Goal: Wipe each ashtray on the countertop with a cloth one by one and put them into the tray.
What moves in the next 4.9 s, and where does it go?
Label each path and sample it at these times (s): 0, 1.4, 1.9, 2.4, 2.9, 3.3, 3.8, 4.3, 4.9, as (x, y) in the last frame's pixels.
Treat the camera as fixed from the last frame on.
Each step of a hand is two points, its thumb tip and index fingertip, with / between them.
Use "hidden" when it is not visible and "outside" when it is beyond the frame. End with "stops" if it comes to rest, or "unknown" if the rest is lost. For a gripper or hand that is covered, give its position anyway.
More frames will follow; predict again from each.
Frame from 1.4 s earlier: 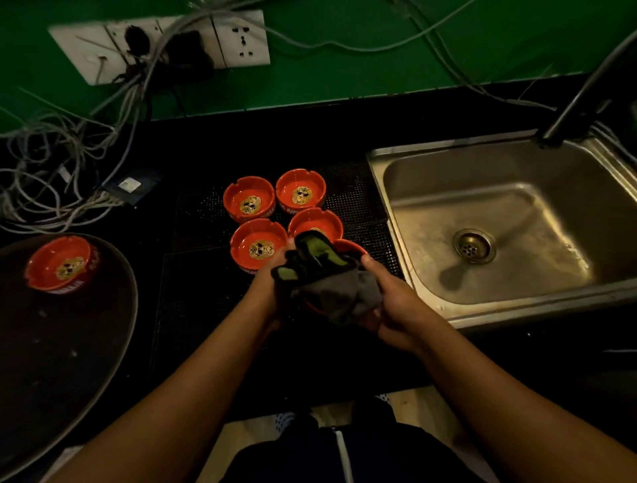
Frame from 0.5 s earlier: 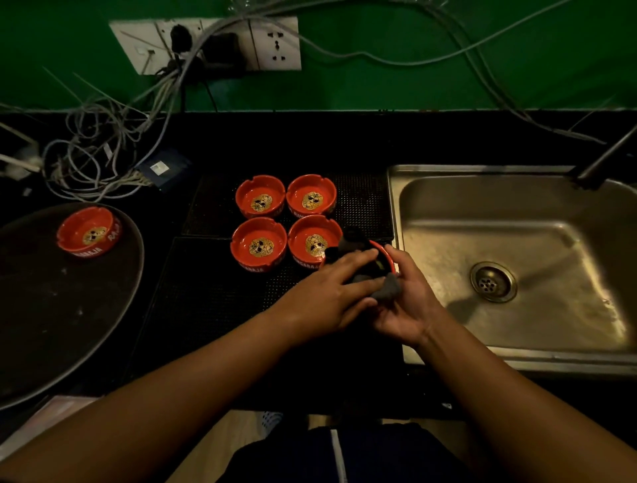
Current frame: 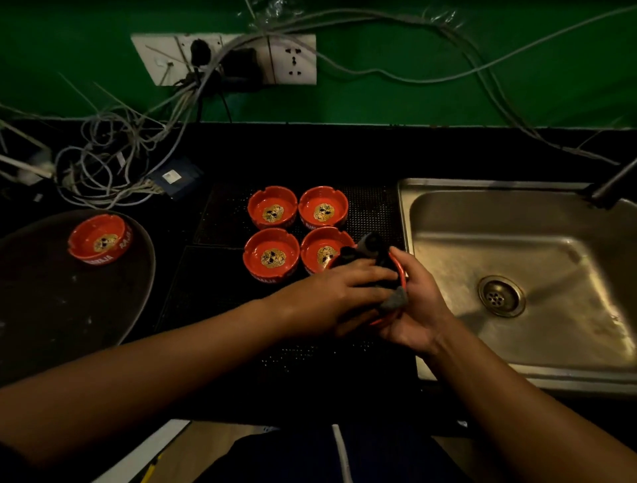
red ceramic ashtray: (381, 287) (323, 261) (357, 254) (320, 316) (312, 278) (310, 282) (309, 283) (309, 319) (323, 303)
gray and green cloth: (372, 269) (284, 237) (303, 251) (317, 251) (263, 249) (269, 241) (266, 239) (306, 254) (299, 264)
left hand: (377, 308)/(392, 290) (296, 225)/(320, 237) (291, 230)/(299, 218) (334, 245)/(337, 246) (298, 247)/(282, 241) (291, 234)/(296, 238) (298, 244)/(294, 240) (311, 236)/(315, 249) (277, 238)/(288, 250)
right hand: (389, 247)/(352, 263) (346, 245)/(330, 258) (370, 243)/(358, 249) (315, 285)/(310, 289) (333, 263)/(323, 271) (314, 260)/(315, 256) (324, 250)/(316, 262) (307, 307)/(309, 292) (329, 285)/(318, 278)

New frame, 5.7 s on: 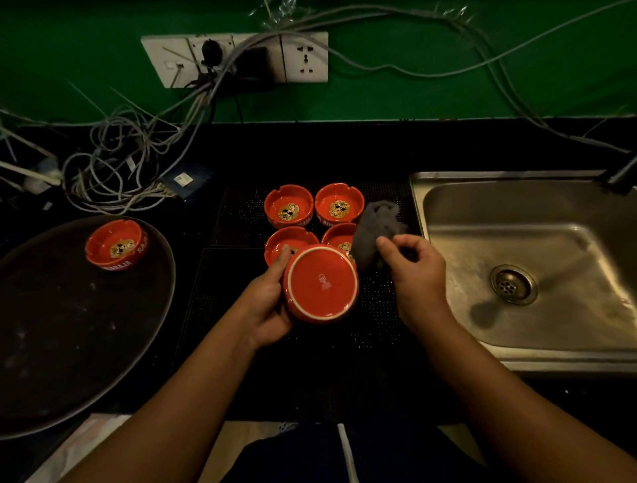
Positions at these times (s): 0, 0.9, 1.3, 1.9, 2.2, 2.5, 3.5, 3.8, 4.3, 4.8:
red ceramic ashtray: (321, 284) (310, 279) (302, 280) (307, 303) (317, 289) (310, 292) (293, 290) (295, 295) (233, 313) (130, 298)
gray and green cloth: (376, 232) (336, 261) (332, 275) (352, 316) (338, 293) (324, 282) (312, 287) (345, 287) (362, 305) (362, 305)
left hand: (291, 246)/(318, 266) (277, 244)/(301, 262) (271, 240)/(296, 259) (289, 234)/(310, 253) (329, 254)/(343, 257) (298, 247)/(339, 272) (296, 247)/(324, 277) (288, 256)/(316, 275) (192, 284)/(234, 298) (93, 283)/(99, 294)
right hand: (378, 241)/(388, 240) (326, 269)/(334, 246) (317, 290)/(329, 262) (311, 288)/(308, 277) (340, 246)/(327, 257) (309, 268)/(314, 257) (296, 286)/(288, 269) (348, 297)/(344, 282) (266, 288)/(272, 284) (162, 305)/(167, 284)

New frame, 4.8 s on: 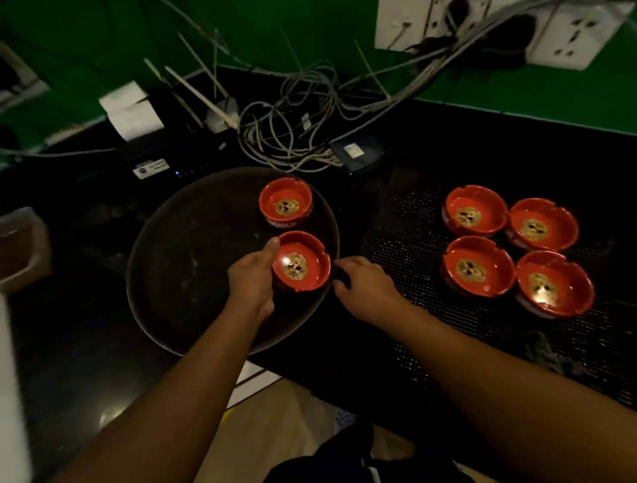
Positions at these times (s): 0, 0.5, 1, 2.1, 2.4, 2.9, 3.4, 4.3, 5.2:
red ceramic ashtray: (300, 262) (303, 245) stops
red ceramic ashtray: (478, 268) (478, 268) (477, 258) (509, 330) (497, 330) (522, 328) (525, 318) (531, 300) (553, 304)
gray and green cloth: (550, 357) (550, 357) hidden (538, 359) (519, 356) (561, 303) (545, 299) (583, 310) (528, 310)
left hand: (278, 240)/(278, 250) (273, 242)/(271, 240) (412, 266)/(415, 260) (504, 277)/(508, 310) (490, 288)/(500, 309) (533, 288)/(561, 312) (531, 278)/(562, 303) (505, 258)/(533, 278) (559, 249)/(598, 314)
right hand: (331, 281)/(333, 259) (332, 281)/(332, 253) (446, 273)/(458, 251) (592, 340)/(585, 336) (532, 393)/(557, 360) (576, 329)/(615, 284) (556, 321)/(593, 274) (613, 339)/outside (528, 323)/(531, 323)

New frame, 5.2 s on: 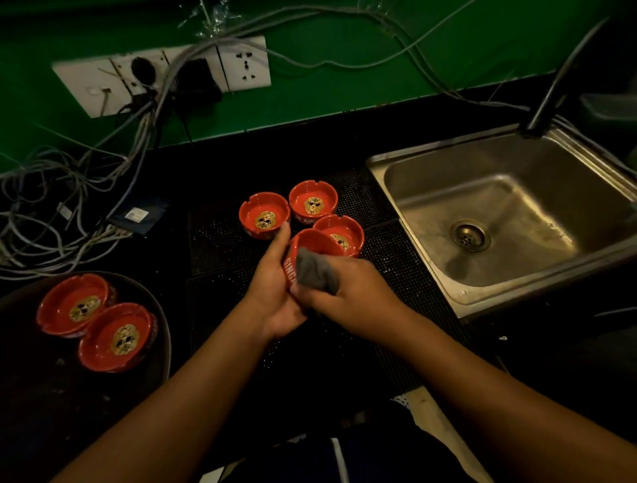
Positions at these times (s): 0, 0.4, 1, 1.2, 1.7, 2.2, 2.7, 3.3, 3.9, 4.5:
red ceramic ashtray: (312, 261) (299, 276) (312, 280) (338, 276) (357, 280) (375, 276) (368, 282) (365, 276) (383, 262) (381, 257)
gray and green cloth: (316, 271) (299, 274) (314, 301) (323, 291) (349, 283) (353, 284) (368, 290) (389, 305) (365, 278) (361, 249)
left hand: (289, 223)/(339, 250) (282, 241)/(323, 251) (287, 246)/(308, 268) (303, 249)/(312, 251) (358, 321)/(363, 262) (356, 318)/(356, 264) (374, 333)/(388, 271) (405, 331)/(391, 271) (373, 301)/(363, 264) (386, 257)/(368, 223)
right hand: (294, 288)/(301, 285) (287, 268)/(288, 256) (332, 266)/(316, 280) (345, 272)/(329, 281) (370, 244)/(327, 261) (390, 238)/(343, 254) (385, 250)/(340, 266) (392, 245)/(351, 268) (406, 228)/(355, 242) (387, 229)/(381, 217)

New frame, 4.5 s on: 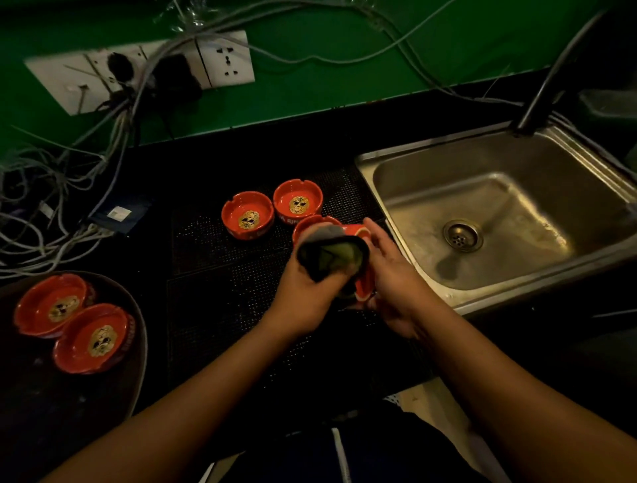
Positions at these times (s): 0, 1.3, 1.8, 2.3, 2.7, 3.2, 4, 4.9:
red ceramic ashtray: (356, 262) (353, 270) (340, 237) (326, 299) (305, 299) (280, 298) (269, 269) (268, 286)
gray and green cloth: (332, 254) (308, 242) (284, 237) (298, 247) (303, 260) (255, 278) (215, 269) (329, 289)
left hand: (356, 264)/(340, 228) (334, 228)/(338, 238) (312, 213)/(320, 230) (312, 238)/(314, 246) (326, 289)/(319, 241) (263, 275)/(263, 261) (246, 272)/(266, 272) (228, 251)/(265, 261)
right hand: (361, 233)/(358, 220) (347, 240)/(343, 237) (357, 210)/(337, 223) (322, 251)/(317, 266) (313, 254)/(295, 257) (286, 265)/(268, 268) (293, 248)/(290, 244) (313, 261)/(303, 265)

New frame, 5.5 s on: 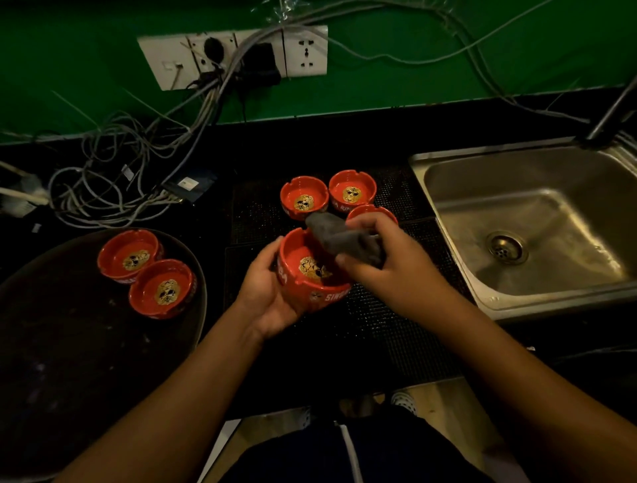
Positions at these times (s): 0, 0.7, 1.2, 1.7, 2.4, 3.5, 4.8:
red ceramic ashtray: (314, 270) (315, 269) (313, 273) (246, 313) (156, 348) (146, 354) (146, 354)
red ceramic ashtray: (372, 222) (372, 222) (372, 222) (372, 222) (372, 222) (372, 222) (401, 212)
gray and green cloth: (343, 238) (323, 242) (319, 251) (276, 297) (234, 313) (362, 276) (478, 256)
left hand: (285, 239)/(321, 248) (299, 234)/(340, 243) (299, 233)/(339, 248) (232, 288)/(260, 286) (114, 344)/(111, 354) (313, 264)/(316, 258) (384, 228)/(389, 194)
right hand: (337, 259)/(340, 229) (311, 265)/(302, 242) (313, 271)/(304, 260) (282, 277)/(266, 276) (240, 306)/(234, 301) (373, 250)/(356, 255) (487, 234)/(470, 237)

